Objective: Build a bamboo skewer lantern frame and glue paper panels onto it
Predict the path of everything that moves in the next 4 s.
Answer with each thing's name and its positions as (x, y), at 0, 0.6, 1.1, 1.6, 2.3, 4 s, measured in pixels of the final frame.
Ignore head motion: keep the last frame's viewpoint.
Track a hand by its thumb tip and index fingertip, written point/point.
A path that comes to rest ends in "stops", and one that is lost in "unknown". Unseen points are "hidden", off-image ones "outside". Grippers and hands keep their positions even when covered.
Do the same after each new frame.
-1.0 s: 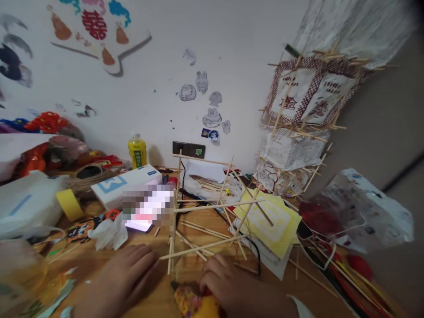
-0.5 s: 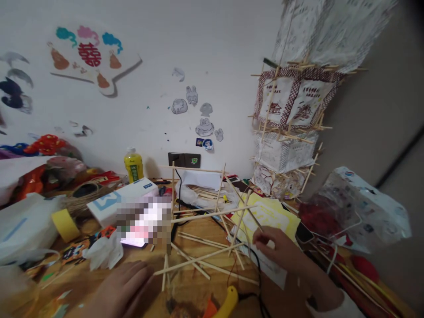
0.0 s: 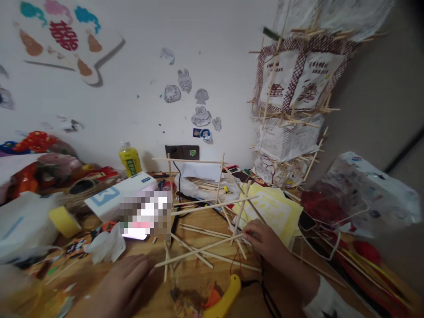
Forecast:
left hand: (151, 272)/(156, 269) (153, 269)/(151, 280) (149, 269)/(150, 275) (144, 238)/(150, 243) (159, 261)/(158, 270) (155, 269)/(161, 275)

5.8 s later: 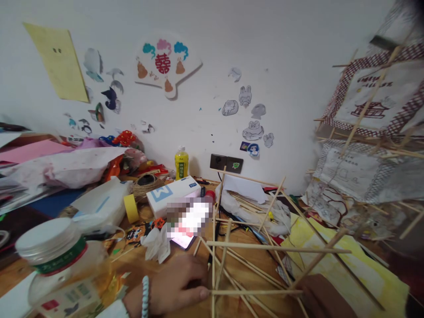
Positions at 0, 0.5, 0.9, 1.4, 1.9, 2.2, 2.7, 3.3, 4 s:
left hand: (210, 296)/(202, 298) (209, 296)/(201, 299) (210, 297)/(203, 298) (211, 298)/(204, 298) (213, 295)/(195, 301) (211, 292)/(195, 309) (212, 290)/(196, 311) (210, 287)/(197, 312) (210, 241)/(203, 258)

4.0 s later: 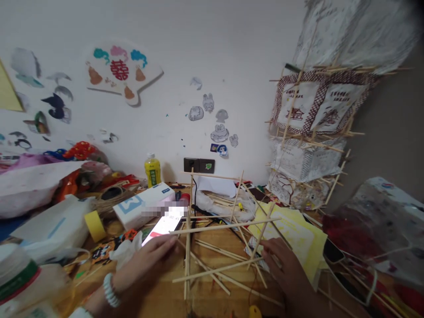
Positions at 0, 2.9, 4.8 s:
bamboo skewer lantern frame: (222, 230) (217, 229) (219, 216)
left hand: (180, 238)/(177, 257) (194, 228)/(187, 228) (195, 198)/(196, 200)
right hand: (262, 252)/(256, 246) (243, 205)/(242, 206) unknown

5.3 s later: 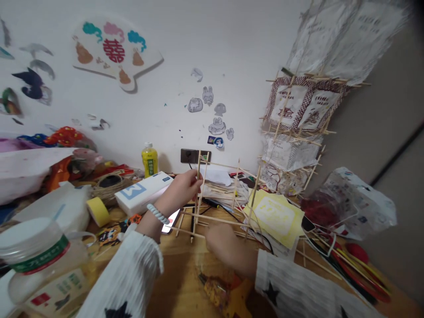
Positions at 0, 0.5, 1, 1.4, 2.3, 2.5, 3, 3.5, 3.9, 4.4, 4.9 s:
bamboo skewer lantern frame: (225, 196) (225, 196) (223, 194) (223, 194) (222, 194) (222, 195) (222, 195) (221, 196) (217, 202) (220, 208) (221, 208)
bamboo skewer: (200, 236) (207, 248) (251, 258) (294, 238) hidden hidden hidden hidden hidden hidden hidden
bamboo skewer: hidden (226, 241) (226, 241) (226, 241) (226, 241) (226, 241) (226, 241) (236, 239) (281, 231) (297, 209) (240, 198)
left hand: (202, 181)/(202, 185) (203, 181)/(202, 184) (201, 181)/(202, 182) (202, 180)/(202, 179) (202, 177)/(201, 176) (201, 176)/(201, 176) (200, 177)/(201, 177) (200, 178)/(199, 181) (203, 189)/(196, 194) (196, 207)/(187, 215) (181, 193)/(179, 199)
right hand: (207, 236)/(203, 240) (227, 247)/(229, 253) (277, 259)/(277, 264) (307, 244)/(302, 246) (248, 233)/(245, 232) (246, 235)/(243, 237) (244, 239)/(243, 245) (262, 241)/(260, 244) (299, 242)/(297, 246) (293, 219)/(288, 219) (266, 206)/(258, 206)

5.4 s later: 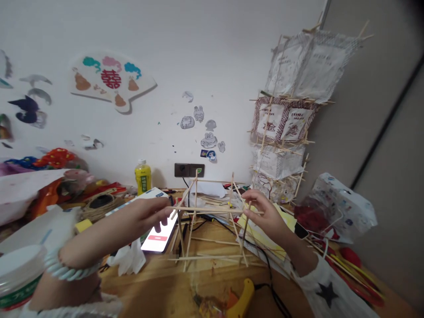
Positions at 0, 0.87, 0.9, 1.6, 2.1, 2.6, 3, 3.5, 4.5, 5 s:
bamboo skewer lantern frame: (212, 223) (212, 223) (212, 223) (212, 223) (212, 223) (212, 223) (214, 223) (217, 225) (226, 223) (229, 223)
bamboo skewer: (209, 210) (213, 211) (213, 211) (214, 210) (215, 210) (228, 209) (276, 204) (257, 224) hidden hidden
left hand: (177, 210)/(166, 224) (179, 212)/(168, 226) (179, 212)/(168, 226) (180, 213)/(172, 229) (181, 213)/(172, 228) (181, 202)/(177, 209) (186, 206)/(180, 214) (193, 205)/(184, 219) (205, 203)/(192, 215) (206, 202)/(194, 219)
right hand: (245, 209)/(242, 200) (254, 215)/(247, 210) (253, 214)/(246, 210) (254, 210)/(247, 206) (254, 208)/(248, 206) (266, 214)/(259, 213) (300, 215)/(295, 215) (270, 232)/(267, 231) (202, 214)/(194, 215) (204, 213)/(202, 219)

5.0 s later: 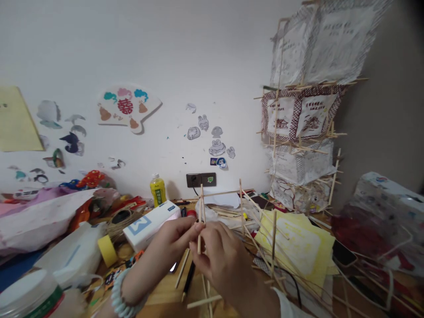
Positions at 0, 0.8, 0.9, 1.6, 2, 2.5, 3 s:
bamboo skewer lantern frame: (233, 247) (230, 241) (231, 240) (232, 239) (234, 237) stops
left hand: (203, 222)/(192, 242) (201, 227)/(192, 246) (203, 225)/(195, 244) (211, 219)/(204, 235) (211, 222)/(210, 240) (205, 224)/(210, 234) (209, 221)/(210, 240)
right hand: (198, 238)/(197, 244) (201, 245)/(191, 235) (203, 240)/(194, 237) (204, 233)/(198, 229) (202, 234)/(195, 222) (202, 237)/(195, 219) (201, 237)/(198, 215)

